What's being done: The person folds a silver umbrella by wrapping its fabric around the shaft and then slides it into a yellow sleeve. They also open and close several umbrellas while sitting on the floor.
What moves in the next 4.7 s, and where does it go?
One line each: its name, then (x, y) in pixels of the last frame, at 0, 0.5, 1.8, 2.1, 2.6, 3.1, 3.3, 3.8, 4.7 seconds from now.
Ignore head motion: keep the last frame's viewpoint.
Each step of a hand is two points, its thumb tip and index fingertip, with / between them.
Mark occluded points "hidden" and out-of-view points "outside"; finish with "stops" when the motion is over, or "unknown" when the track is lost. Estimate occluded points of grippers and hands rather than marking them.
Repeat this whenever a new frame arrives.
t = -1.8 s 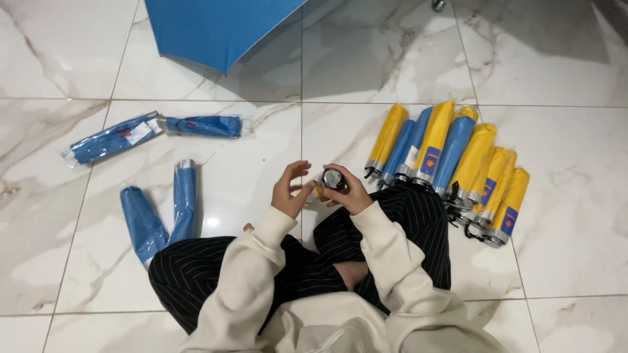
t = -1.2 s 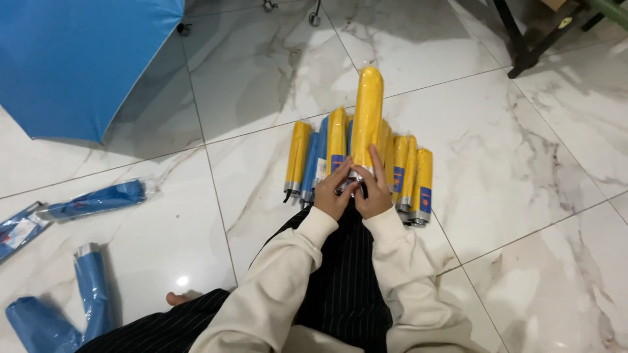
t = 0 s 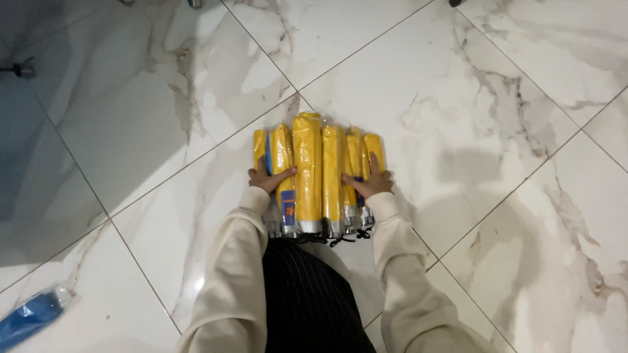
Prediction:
yellow sleeved folded umbrella: (308, 175) (394, 197) (444, 256) (377, 261) (247, 205) (151, 214) hidden hidden hidden
bunch of yellow and blue sleeved umbrellas: (318, 178) (392, 198) (443, 257) (379, 254) (249, 201) (157, 210) (157, 210) hidden hidden
left hand: (299, 172)/(264, 156) (392, 184)/(350, 159) (442, 251)/(411, 204) (360, 267)/(331, 214) (215, 212)/(182, 175) (58, 153)/(15, 107) outside outside outside
right hand: (338, 174)/(375, 153) (420, 206)/(446, 194) (463, 275)/(495, 271) (412, 261)/(432, 247) (303, 181)/(324, 170) (93, 151)/(105, 116) outside outside unknown

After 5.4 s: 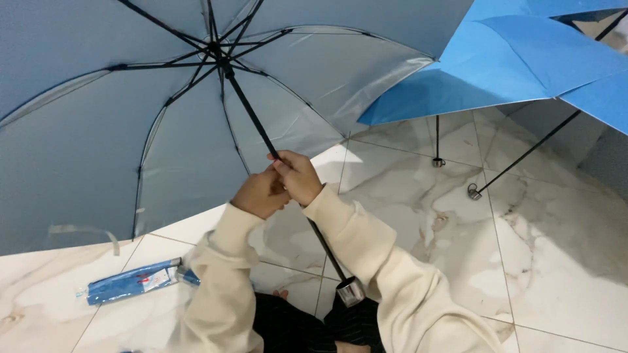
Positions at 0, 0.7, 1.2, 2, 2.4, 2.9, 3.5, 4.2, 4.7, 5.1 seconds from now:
blue umbrella with silver lining: (221, 83) (141, 117) (257, 101) (357, 170) (341, 229) (340, 247) (345, 248) (349, 252) (342, 248) (343, 249)
left hand: (292, 192)/(290, 188) (157, 124)/(154, 131) (269, 105)/(283, 124) (362, 188)/(355, 198) (348, 210)/(352, 223) (336, 280)/(329, 263) (344, 236)/(340, 221) (354, 231)/(350, 223) (354, 233)/(350, 220) (348, 242)/(340, 237)
right hand: (273, 162)/(263, 156) (179, 236)/(174, 220) (276, 232)/(276, 212) (353, 220)/(350, 215) (346, 215)/(346, 215) (340, 206)/(345, 209) (339, 221)/(341, 220) (329, 174)/(347, 144) (353, 202)/(361, 176) (346, 228)/(346, 220)

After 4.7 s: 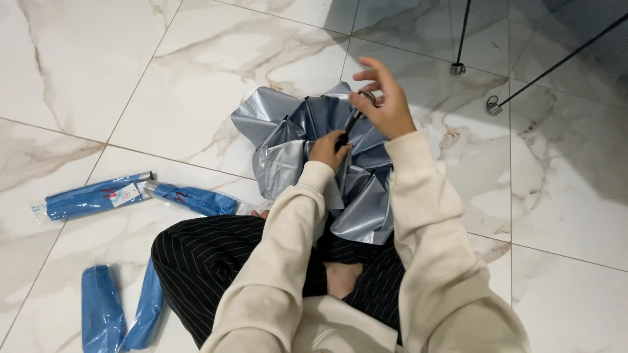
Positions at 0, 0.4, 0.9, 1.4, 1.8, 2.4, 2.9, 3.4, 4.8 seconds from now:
left hand: (348, 145)/(344, 130) (341, 155)/(331, 149) (313, 168)/(309, 155) (288, 155)/(280, 165) (331, 189)/(323, 142) (336, 186)/(318, 174) (320, 180)/(312, 178) (302, 201)/(302, 199) (310, 178)/(303, 181)
right hand: (349, 96)/(362, 59) (339, 138)/(339, 130) (344, 136)/(346, 129) (343, 135)/(346, 127) (325, 145)/(326, 129) (341, 126)/(341, 124) (343, 126)/(343, 125) (350, 126)/(350, 126) (344, 134)/(341, 132)

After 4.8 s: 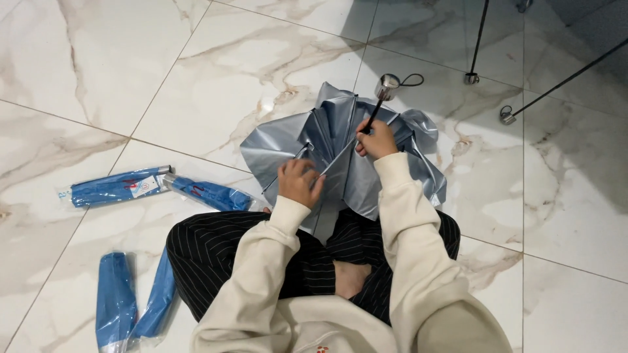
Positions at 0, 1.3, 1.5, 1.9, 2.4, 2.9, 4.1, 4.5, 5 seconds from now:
blue umbrella with silver lining: (345, 152) (357, 145) (353, 146) (353, 145) (352, 147) (353, 149) (344, 152) (347, 149) (349, 151)
left hand: (324, 176)/(317, 178) (369, 203)/(358, 172) (385, 201)/(374, 176) (330, 179)/(329, 156) (316, 169)/(305, 168) (342, 189)/(337, 148) (344, 183)/(341, 156) (293, 170)/(298, 168) (304, 155)/(291, 142)
right hand: (359, 134)/(356, 132) (345, 131)/(346, 130) (342, 146)/(339, 140) (352, 140)/(354, 135) (362, 136)/(362, 133) (347, 141)/(348, 135) (359, 147)/(357, 143) (369, 138)/(370, 133) (357, 146)/(358, 142)

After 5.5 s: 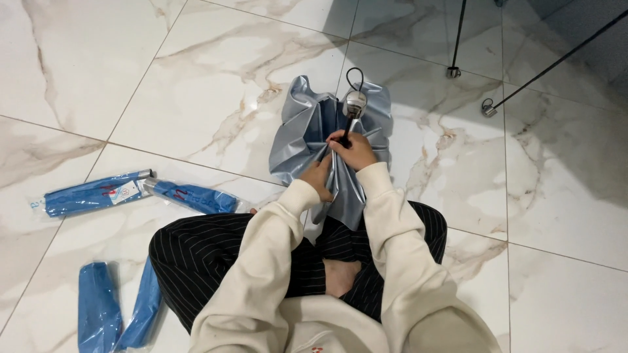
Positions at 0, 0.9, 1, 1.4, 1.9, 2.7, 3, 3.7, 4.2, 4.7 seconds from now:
blue umbrella with silver lining: (330, 149) (318, 148) (316, 146) (319, 145) (321, 146) (328, 145) (330, 150) (323, 152) (325, 156) (322, 157)
left hand: (334, 200)/(332, 155) (360, 185)/(358, 178) (345, 182)/(342, 175) (301, 169)/(301, 165) (302, 166)/(294, 144) (339, 195)/(334, 189) (341, 189)/(311, 170) (328, 173)/(334, 162) (295, 177)/(290, 159) (306, 175)/(301, 171)
right hand: (330, 142)/(327, 137) (328, 145)/(330, 149) (335, 146)/(338, 147) (341, 138)/(342, 137) (340, 141)/(342, 140) (341, 131)/(342, 129) (347, 133)/(348, 132) (337, 148)/(338, 146) (350, 147)/(351, 144) (349, 144)/(351, 141)

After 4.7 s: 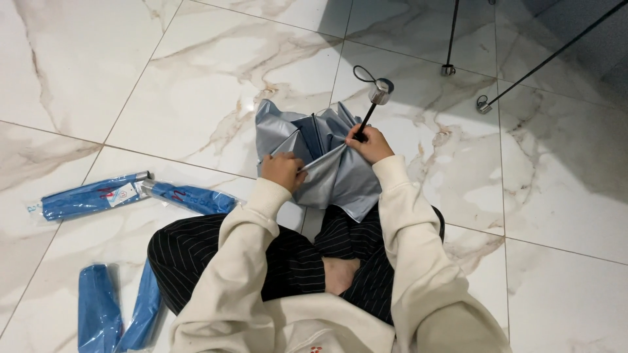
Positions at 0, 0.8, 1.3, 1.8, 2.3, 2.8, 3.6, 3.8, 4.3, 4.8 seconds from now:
left hand: (305, 173)/(299, 169) (340, 192)/(340, 153) (352, 198)/(341, 178) (312, 182)/(308, 168) (287, 162)/(281, 155) (267, 140)/(267, 153) (254, 165)/(264, 157) (242, 153)/(231, 155) (309, 186)/(311, 140) (330, 180)/(318, 166)
right hand: (346, 141)/(348, 139) (338, 138)/(342, 132) (327, 144)/(328, 139) (333, 149)/(332, 146) (347, 142)/(348, 140) (339, 149)/(340, 146) (347, 147)/(348, 145) (343, 149)/(344, 147) (331, 149)/(331, 147) (331, 152)/(333, 148)

